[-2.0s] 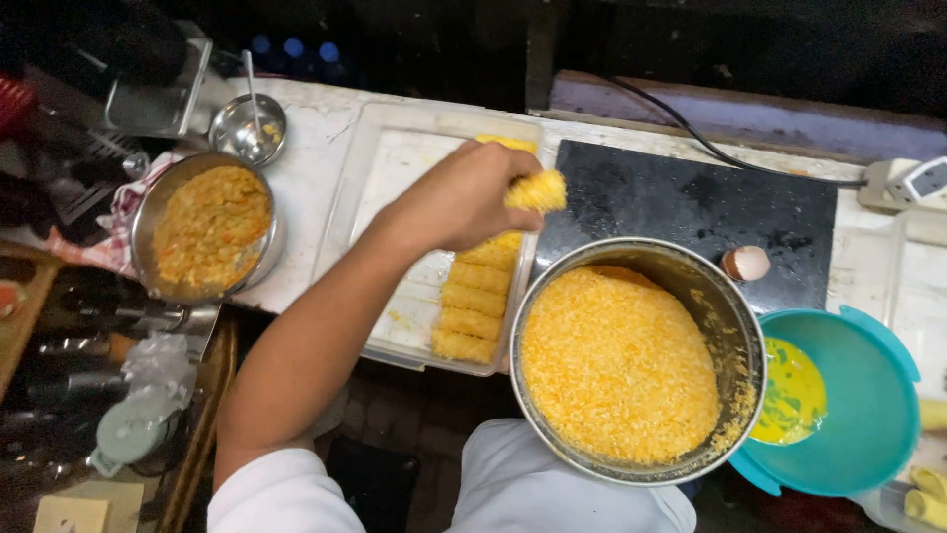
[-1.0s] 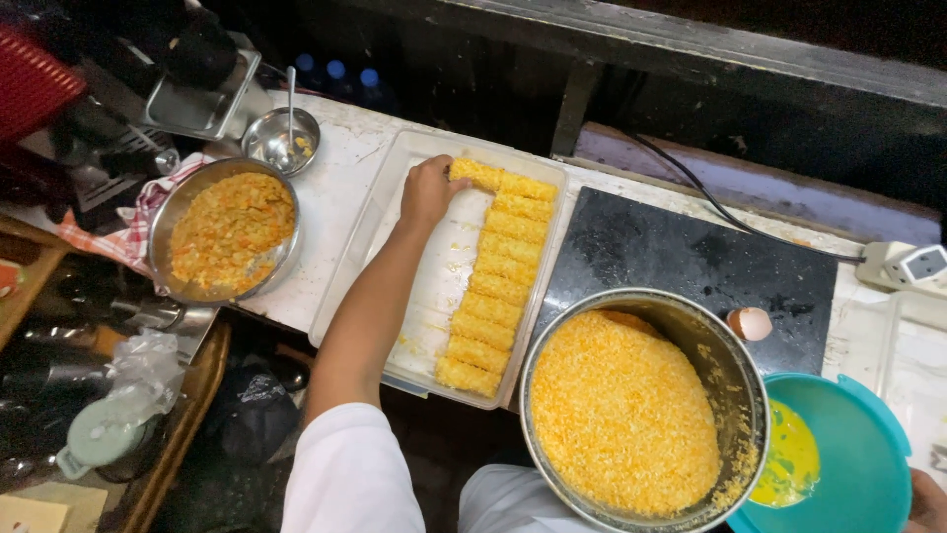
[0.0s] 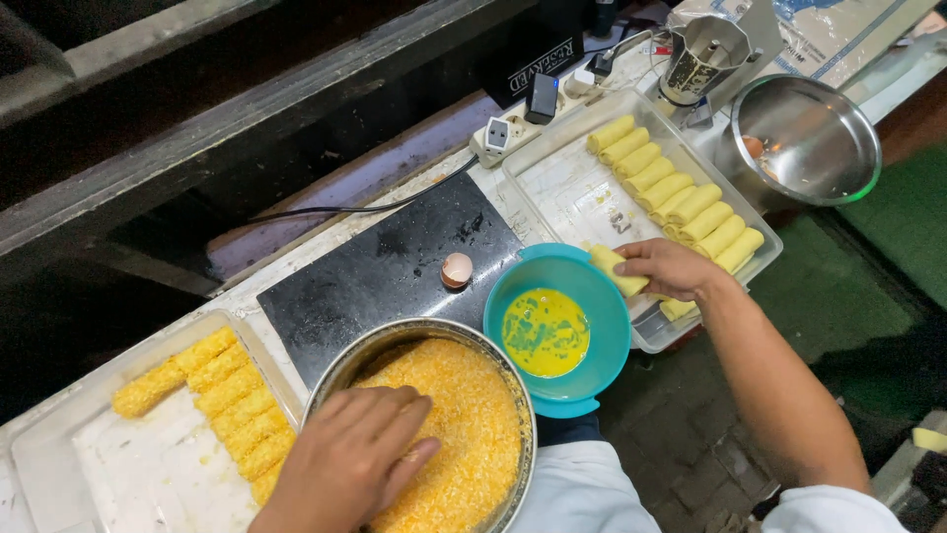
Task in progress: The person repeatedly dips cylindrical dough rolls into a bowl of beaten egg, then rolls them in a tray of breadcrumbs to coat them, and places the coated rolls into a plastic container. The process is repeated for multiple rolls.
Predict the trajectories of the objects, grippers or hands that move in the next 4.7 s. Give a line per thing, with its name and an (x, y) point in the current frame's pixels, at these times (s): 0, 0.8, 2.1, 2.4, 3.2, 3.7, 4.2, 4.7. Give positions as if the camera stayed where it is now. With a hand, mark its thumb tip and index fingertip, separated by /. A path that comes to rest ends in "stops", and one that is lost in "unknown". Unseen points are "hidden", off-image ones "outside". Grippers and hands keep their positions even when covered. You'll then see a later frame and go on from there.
yellow dough roll: (618, 269) (547, 337) (587, 327) (560, 320) (441, 437) (437, 433) hidden hidden
left hand: (418, 424)/(407, 393) (432, 421)/(420, 415) (426, 419)/(413, 412) (427, 417)/(414, 411) (434, 358)/(424, 361) (451, 368)/(462, 359) (477, 449)/(475, 405) (458, 405)/(442, 377)
right hand: (617, 275)/(607, 266) (560, 332)/(547, 319) (587, 333)/(559, 314) (550, 347)/(537, 336) (471, 470)/(461, 465) (600, 346)/(600, 343) (669, 295)/(665, 263) (665, 301)/(658, 290)

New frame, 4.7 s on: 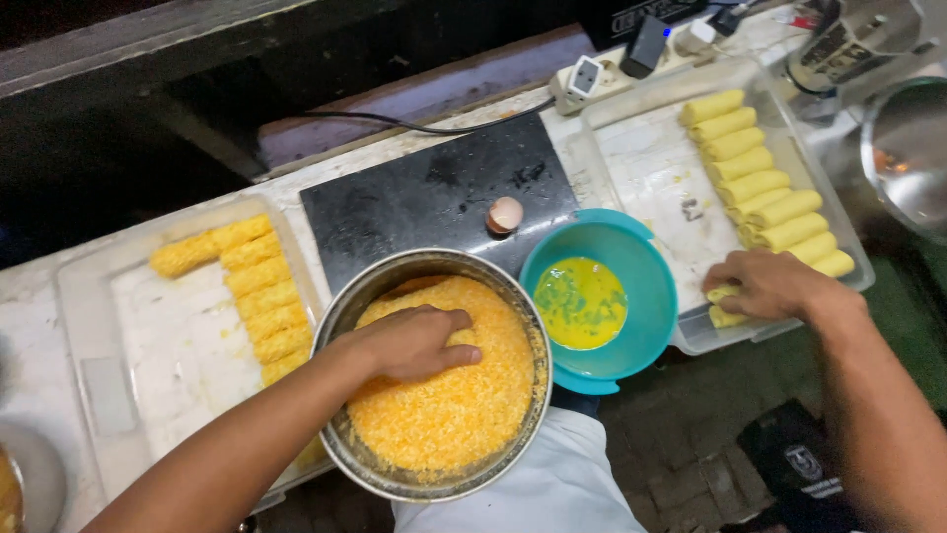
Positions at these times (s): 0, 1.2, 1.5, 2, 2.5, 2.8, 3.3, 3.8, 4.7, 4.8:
yellow dough roll: hidden (158, 281) (194, 274) (193, 276) (188, 275) stops
yellow dough roll: (728, 293) (666, 270) (597, 287) (578, 289) (581, 303) (583, 312) (597, 288) (645, 287) (449, 376) hidden
left hand: (478, 352)/(467, 321) (180, 290)/(155, 257) (213, 291)/(190, 260) (197, 283)/(175, 257) (220, 263)/(207, 240) (389, 337)/(382, 319) (443, 356)/(432, 348) (440, 341)/(448, 316) (484, 324)/(497, 315) (460, 371)/(494, 348)
right hand: (717, 306)/(712, 293) (630, 258)/(625, 244) (596, 307)/(589, 263) (570, 291)/(570, 284) unknown

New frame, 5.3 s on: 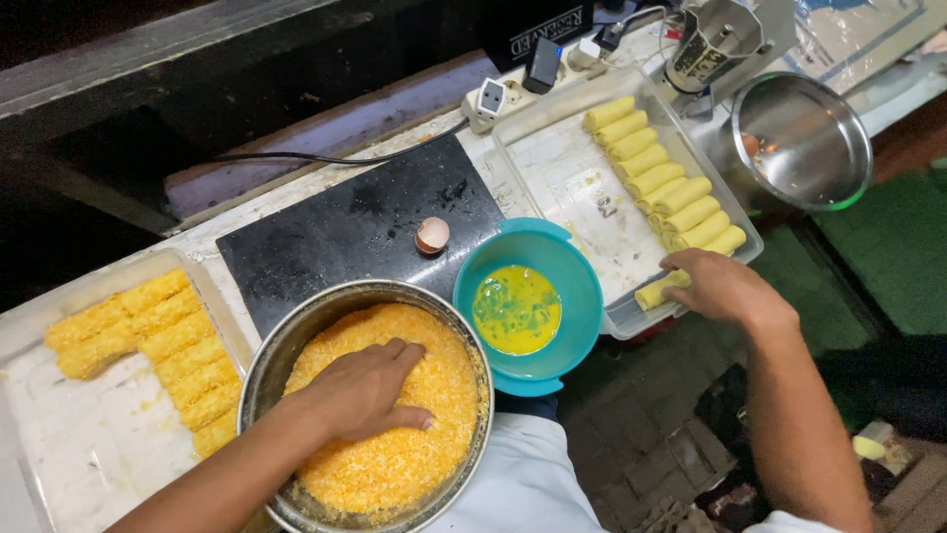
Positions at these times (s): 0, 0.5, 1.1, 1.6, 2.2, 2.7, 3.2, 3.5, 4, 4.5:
yellow dough roll: hidden hidden (398, 356) (373, 361) (112, 377) (96, 385) (103, 380) stops
yellow dough roll: (663, 289) (651, 285) (649, 278) (641, 261) (610, 257) (509, 284) (510, 297) (515, 302) (515, 302) (558, 284)
left hand: (431, 422)/(423, 358) (434, 394)/(422, 350) (410, 378)/(401, 321) (358, 387)/(356, 351) (101, 402)/(98, 371) (120, 376)/(71, 380) (224, 362)/(197, 331) (379, 391)/(377, 360) (375, 386)/(375, 361) (366, 390)/(365, 367)
right hand: (668, 283)/(667, 257) (645, 297)/(648, 268) (653, 294)/(654, 270) (620, 263)/(619, 241) (591, 236)/(576, 229) (514, 308)/(504, 270) (512, 309)/(508, 282) (513, 322)/(510, 295) (522, 324)/(519, 291) (554, 290)/(534, 279)

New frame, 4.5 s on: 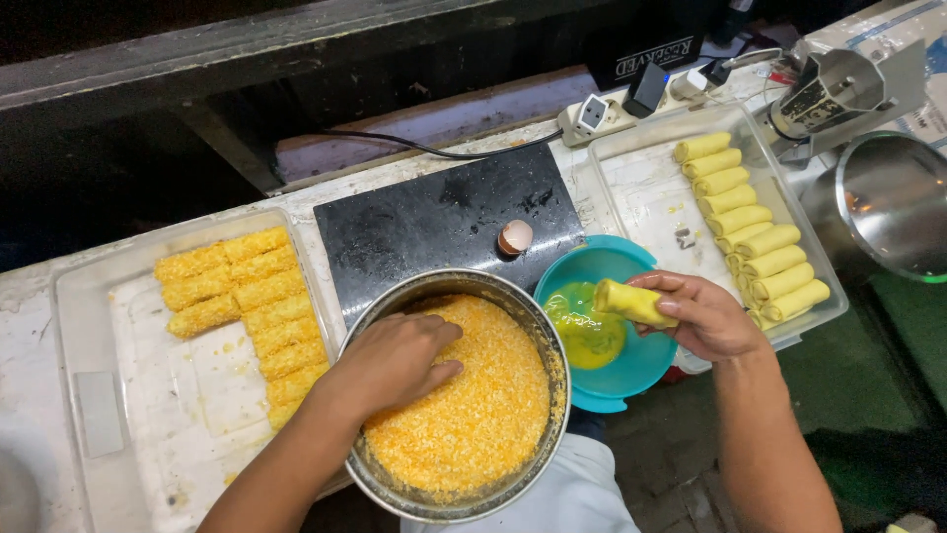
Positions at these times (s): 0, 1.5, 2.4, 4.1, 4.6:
yellow dough roll: (636, 303) (471, 387) (490, 352) (217, 332) (201, 337)
yellow dough roll: (701, 145) (701, 145) (701, 145) (690, 260) (584, 296)
left hand: (455, 369)/(452, 348) (506, 310)/(499, 309) (511, 395)/(506, 334) (205, 357)/(199, 325) (218, 344)/(155, 323)
right hand: (643, 308)/(621, 294) (633, 384)/(630, 383) (772, 216)/(766, 200) (679, 228)/(675, 240) (586, 317)/(581, 269)

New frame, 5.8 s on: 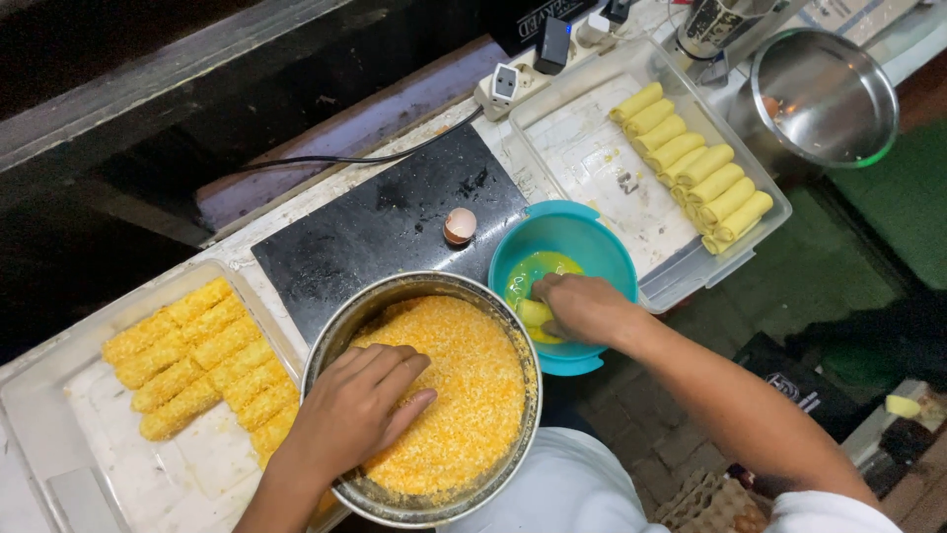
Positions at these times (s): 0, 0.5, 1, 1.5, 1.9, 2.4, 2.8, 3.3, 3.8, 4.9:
yellow dough roll: (536, 314) (532, 308) (546, 304) (562, 299) (525, 271) (560, 268) (590, 246) (586, 252) (610, 262) (420, 392)
left hand: (435, 392)/(426, 362) (421, 371)/(414, 350) (404, 350)/(399, 344) (413, 367)/(413, 358) (425, 385)/(407, 386) (411, 427)/(393, 410) (437, 404)/(419, 381) (384, 461)/(367, 456) (406, 368)/(392, 351) (459, 330)/(468, 323)
right hand: (550, 332)/(537, 299) (547, 328)/(537, 295) (562, 310)/(549, 282) (570, 292)/(558, 275) (519, 293)/(536, 254) (573, 269)/(577, 261) (609, 246)/(608, 238) (609, 246)/(580, 234) (636, 259)/(595, 245) (571, 346)/(558, 337)

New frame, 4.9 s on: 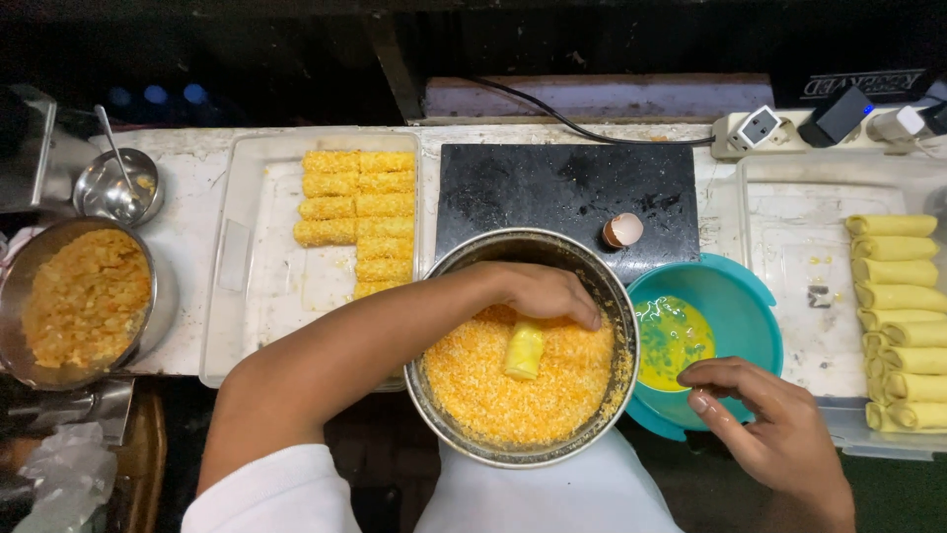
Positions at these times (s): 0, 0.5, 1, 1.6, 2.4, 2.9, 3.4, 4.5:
yellow dough roll: (525, 348) (525, 348) (533, 346) (542, 343) (535, 308) (411, 255) (326, 261) (354, 244)
yellow dough roll: (892, 225) (892, 225) (892, 225) (892, 225) (895, 232) hidden hidden (664, 326)
left hand: (593, 316)/(595, 318) (467, 363)/(491, 311) (517, 397)/(582, 351) (558, 384)/(547, 331) (535, 337)/(533, 288) (418, 291)/(416, 250) (314, 284)/(319, 249) (555, 316)/(570, 295)
right hand: (695, 400)/(685, 384) (734, 394)/(728, 374) (856, 382)/(850, 368) (897, 243)/(910, 206) (906, 259)/(895, 232) unknown

